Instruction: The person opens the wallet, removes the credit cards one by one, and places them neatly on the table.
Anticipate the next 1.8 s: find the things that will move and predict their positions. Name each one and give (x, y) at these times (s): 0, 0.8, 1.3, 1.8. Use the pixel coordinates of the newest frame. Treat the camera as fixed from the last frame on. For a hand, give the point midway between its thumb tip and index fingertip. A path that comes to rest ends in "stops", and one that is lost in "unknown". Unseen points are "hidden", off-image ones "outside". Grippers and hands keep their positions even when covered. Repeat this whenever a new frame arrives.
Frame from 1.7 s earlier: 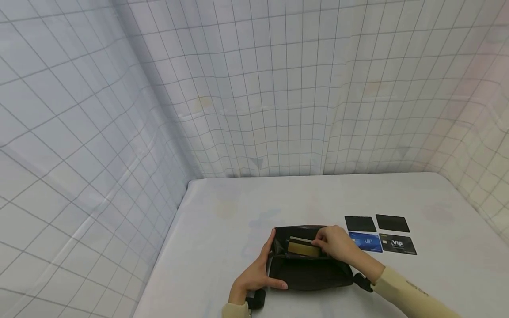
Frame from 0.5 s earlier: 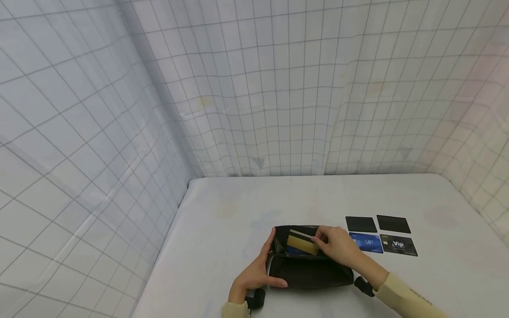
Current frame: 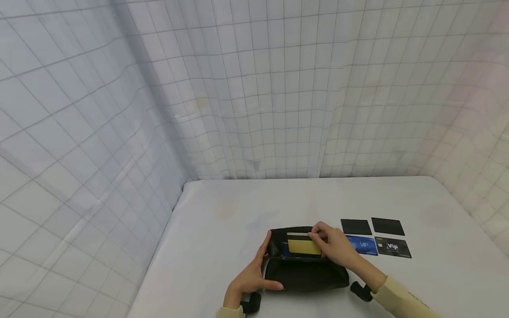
gold card with black stripe: (305, 244) (315, 238) (342, 232) hidden
right hand: (303, 236) (313, 229) (342, 223) unknown

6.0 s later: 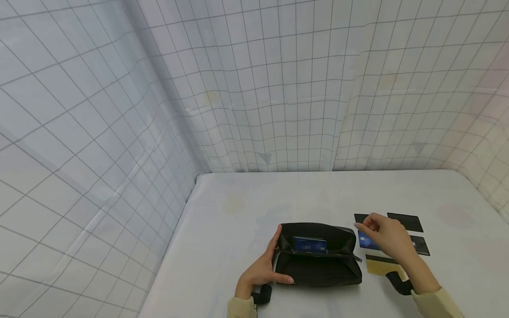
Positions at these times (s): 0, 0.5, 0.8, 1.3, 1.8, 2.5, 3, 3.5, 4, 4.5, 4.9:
right hand: (352, 229) (317, 237) (314, 238) (315, 238) (314, 242) (315, 243) (315, 243) (315, 247) (315, 249) (315, 246) (313, 242)

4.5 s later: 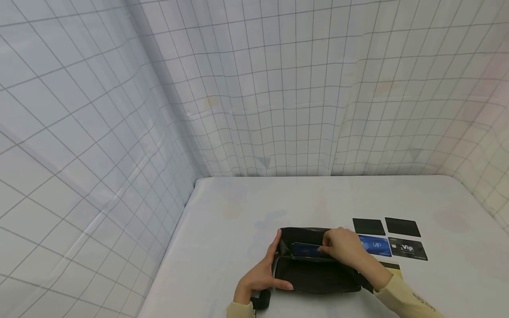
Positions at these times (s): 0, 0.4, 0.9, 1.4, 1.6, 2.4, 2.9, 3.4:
blue VIP card: (309, 251) (308, 246) (309, 238) (312, 240) (315, 239) (339, 228) (374, 222) (403, 239)
right hand: (314, 250) (312, 246) (312, 238) (313, 237) (316, 234) (342, 222) (380, 218) (408, 233)

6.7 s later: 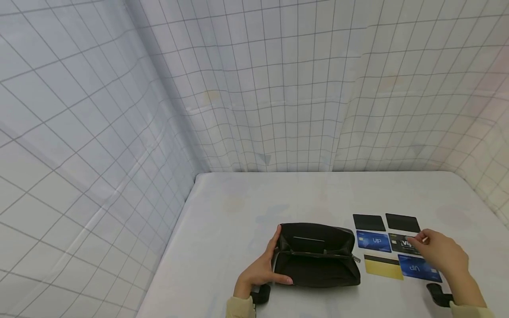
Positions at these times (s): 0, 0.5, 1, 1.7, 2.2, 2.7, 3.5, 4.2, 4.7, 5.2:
right hand: (403, 242) (339, 226) (311, 238) (308, 239) (308, 240) (309, 241) (311, 246) (312, 249) (311, 247) (309, 245)

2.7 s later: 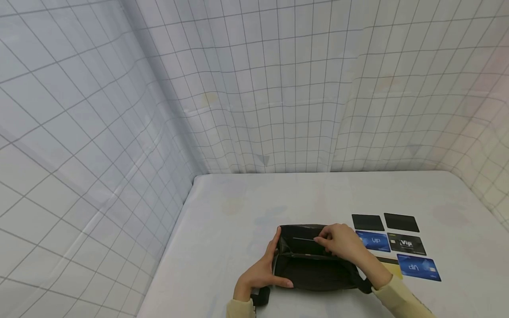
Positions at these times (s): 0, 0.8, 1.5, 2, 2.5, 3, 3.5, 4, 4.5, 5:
plain black card: (308, 246) (307, 249) (307, 250) (306, 248) (306, 247) (305, 246) (306, 242) (309, 241) (312, 242) (320, 238)
right hand: (308, 241) (310, 247) (312, 250) (311, 247) (309, 245) (308, 244) (308, 242) (310, 241) (313, 240) (322, 234)

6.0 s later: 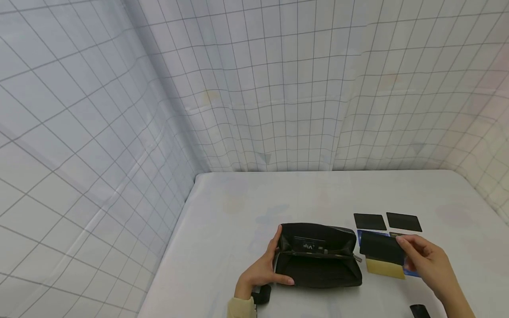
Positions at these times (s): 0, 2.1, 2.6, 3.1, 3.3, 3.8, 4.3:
plain black card: (382, 248) (393, 292) stops
right hand: (386, 240) (395, 287) (395, 288) unknown

